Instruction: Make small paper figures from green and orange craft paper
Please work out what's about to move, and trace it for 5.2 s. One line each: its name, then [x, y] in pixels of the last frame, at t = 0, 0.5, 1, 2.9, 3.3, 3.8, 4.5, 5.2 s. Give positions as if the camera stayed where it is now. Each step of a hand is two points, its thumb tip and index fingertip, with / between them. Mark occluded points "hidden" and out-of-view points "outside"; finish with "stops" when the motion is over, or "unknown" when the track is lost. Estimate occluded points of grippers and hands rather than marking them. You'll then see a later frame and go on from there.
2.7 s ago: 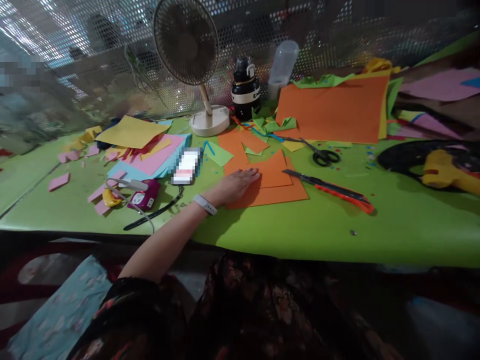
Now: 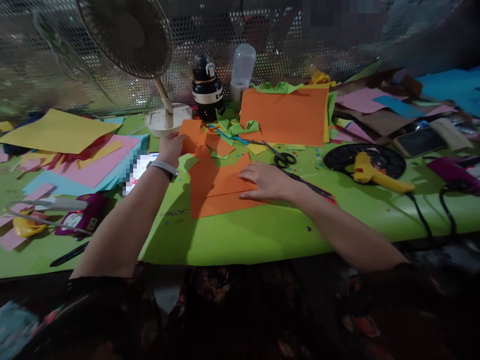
small orange folding paper: [232, 179] [232, 178] [235, 178] [231, 181] [232, 186] [223, 190] [227, 193] [240, 193]
notched orange paper scrap: [195, 137] [207, 143] [201, 144] stops
left hand: [190, 138]/[190, 135] [210, 146]/[205, 142] [230, 188]/[227, 174] unknown
right hand: [240, 197]/[238, 181] [246, 189]/[244, 186] [247, 191]/[243, 186] [240, 194]/[242, 191] [239, 192]/[244, 192] [240, 192]/[245, 193] [242, 191]/[245, 193] [262, 190]/[264, 192]

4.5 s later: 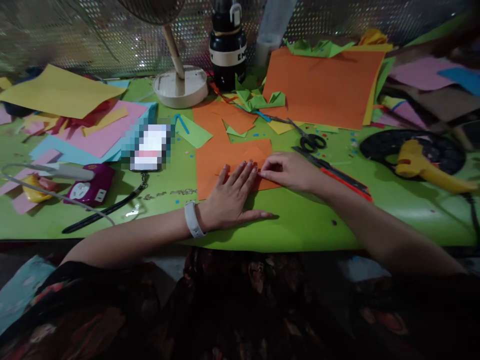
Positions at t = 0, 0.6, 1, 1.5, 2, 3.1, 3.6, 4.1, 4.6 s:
small orange folding paper: [241, 174] [258, 175] [262, 174] [263, 172] [263, 171] [251, 173] [241, 173] [246, 174] [249, 167]
left hand: [268, 220]/[263, 167] [268, 213]/[264, 169] [272, 212]/[267, 168] [272, 213]/[267, 169] [271, 213]/[269, 171] [243, 213]/[234, 162] [241, 212]/[240, 169] [238, 210]/[240, 169] [241, 196]/[239, 166]
right hand: [260, 173]/[262, 176] [283, 174]/[284, 176] [289, 174]/[290, 176] [296, 175]/[295, 177] [284, 162]/[280, 156] [275, 204]/[281, 172] [246, 174]/[258, 180] [268, 182]/[285, 183] [273, 173]/[290, 174]

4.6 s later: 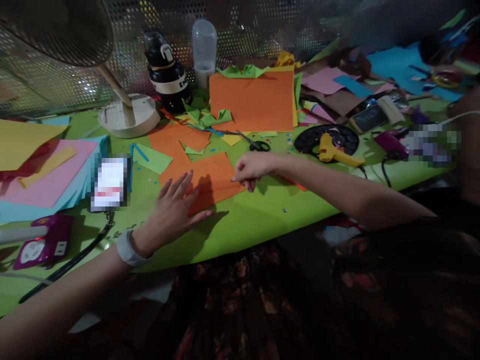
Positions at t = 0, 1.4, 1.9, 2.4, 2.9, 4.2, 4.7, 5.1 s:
small orange folding paper: [210, 184] [202, 186] [208, 180] [212, 183] [213, 186] [211, 184] [220, 182] [219, 182]
left hand: [209, 210]/[202, 184] [184, 183]/[172, 191] unknown
right hand: [231, 184]/[244, 182] [224, 188]/[230, 180] [224, 182]/[229, 178] [222, 188]/[224, 183] [222, 189]/[224, 185] [226, 181]/[229, 183] [242, 178]/[243, 181] [231, 181]/[222, 173]

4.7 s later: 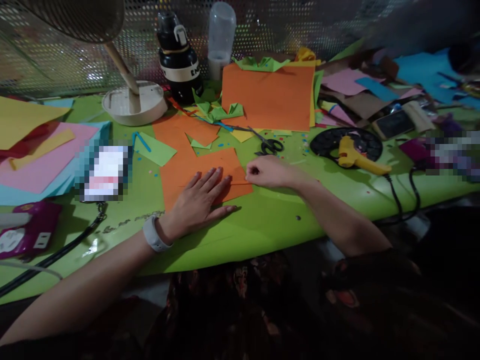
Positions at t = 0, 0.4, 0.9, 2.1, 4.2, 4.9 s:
small orange folding paper: [227, 180] [225, 180] [223, 182] [205, 185] [220, 183] [203, 179]
left hand: [233, 210]/[231, 177] [233, 211]/[232, 178] [232, 210]/[228, 177] [212, 221]/[201, 179] [226, 189]/[207, 197] [179, 176]/[160, 185]
right hand: [250, 178]/[252, 182] [239, 180]/[228, 171] [225, 220]/[223, 175] [207, 190]/[220, 193] unknown

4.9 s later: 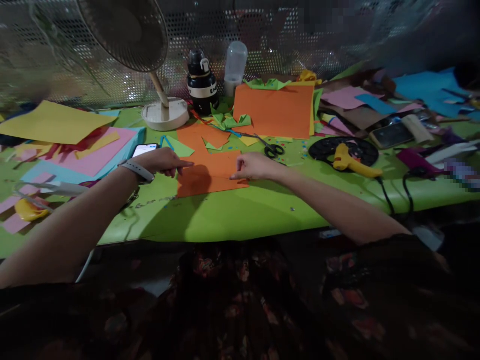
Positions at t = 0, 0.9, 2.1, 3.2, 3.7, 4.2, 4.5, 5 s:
small orange folding paper: [215, 172] [217, 166] [224, 156] [222, 153] stops
left hand: [195, 169]/[181, 175] [211, 148]/[210, 154] [217, 153]/[222, 155] [212, 148]/[213, 154] [213, 147]/[213, 155] [222, 157]/[214, 161] [223, 158]/[216, 162] [224, 158]/[218, 161]
right hand: [232, 180]/[241, 175] [234, 161]/[223, 155] [225, 162]/[229, 162] [229, 146]/[236, 149] [232, 143]/[235, 149] stops

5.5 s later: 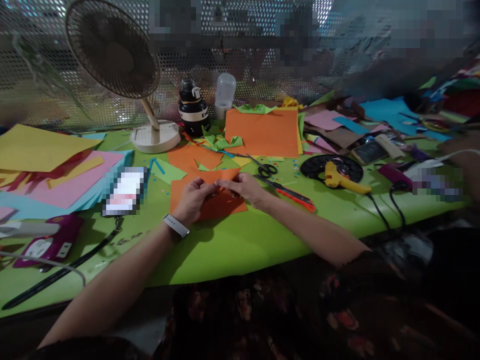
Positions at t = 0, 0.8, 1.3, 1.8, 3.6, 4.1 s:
small orange folding paper: [219, 180] [221, 183] [218, 185] [216, 183] [219, 184] [227, 174]
left hand: [220, 183]/[208, 188] [220, 184]/[205, 188] [225, 189]/[224, 189] [221, 190]/[214, 183] [218, 192]/[210, 165] [217, 188]/[217, 190]
right hand: [219, 180]/[227, 188] [227, 172]/[236, 185] [222, 182]/[231, 191] [225, 177]/[233, 188] [224, 188]/[232, 192] [228, 173]/[233, 180]

